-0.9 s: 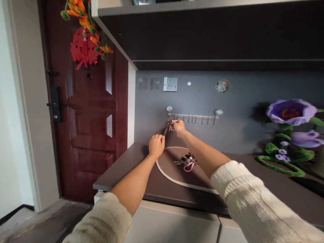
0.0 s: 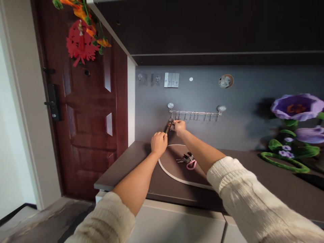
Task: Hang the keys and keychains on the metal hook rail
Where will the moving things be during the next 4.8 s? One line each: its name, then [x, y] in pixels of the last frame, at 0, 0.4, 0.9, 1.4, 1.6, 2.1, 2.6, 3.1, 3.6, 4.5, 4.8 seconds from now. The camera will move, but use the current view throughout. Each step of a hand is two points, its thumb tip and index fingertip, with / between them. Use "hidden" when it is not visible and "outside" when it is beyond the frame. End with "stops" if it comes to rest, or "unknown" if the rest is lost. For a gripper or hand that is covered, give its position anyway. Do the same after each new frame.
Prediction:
small black-headed key on ring: hidden hidden hidden hidden hidden hidden [186, 153] [185, 151] [187, 152] [188, 140] [182, 129]
left hand: [166, 134]/[166, 137] [166, 135]/[166, 139] [178, 141]/[179, 143] [188, 155]/[186, 156] [189, 158]/[186, 159] [185, 154]/[185, 156] [182, 147]/[184, 150] [182, 147]/[184, 148] [184, 147]/[185, 150] [175, 143]/[176, 145] [173, 145]/[174, 147]
right hand: [173, 119]/[172, 122] [174, 123]/[174, 124] [187, 130]/[186, 131] [192, 151]/[189, 152] [191, 152]/[189, 153] [190, 152]/[188, 153] [189, 152]/[186, 151] [188, 150]/[187, 150] [189, 148]/[189, 149] [190, 137]/[190, 138] [185, 125]/[186, 126]

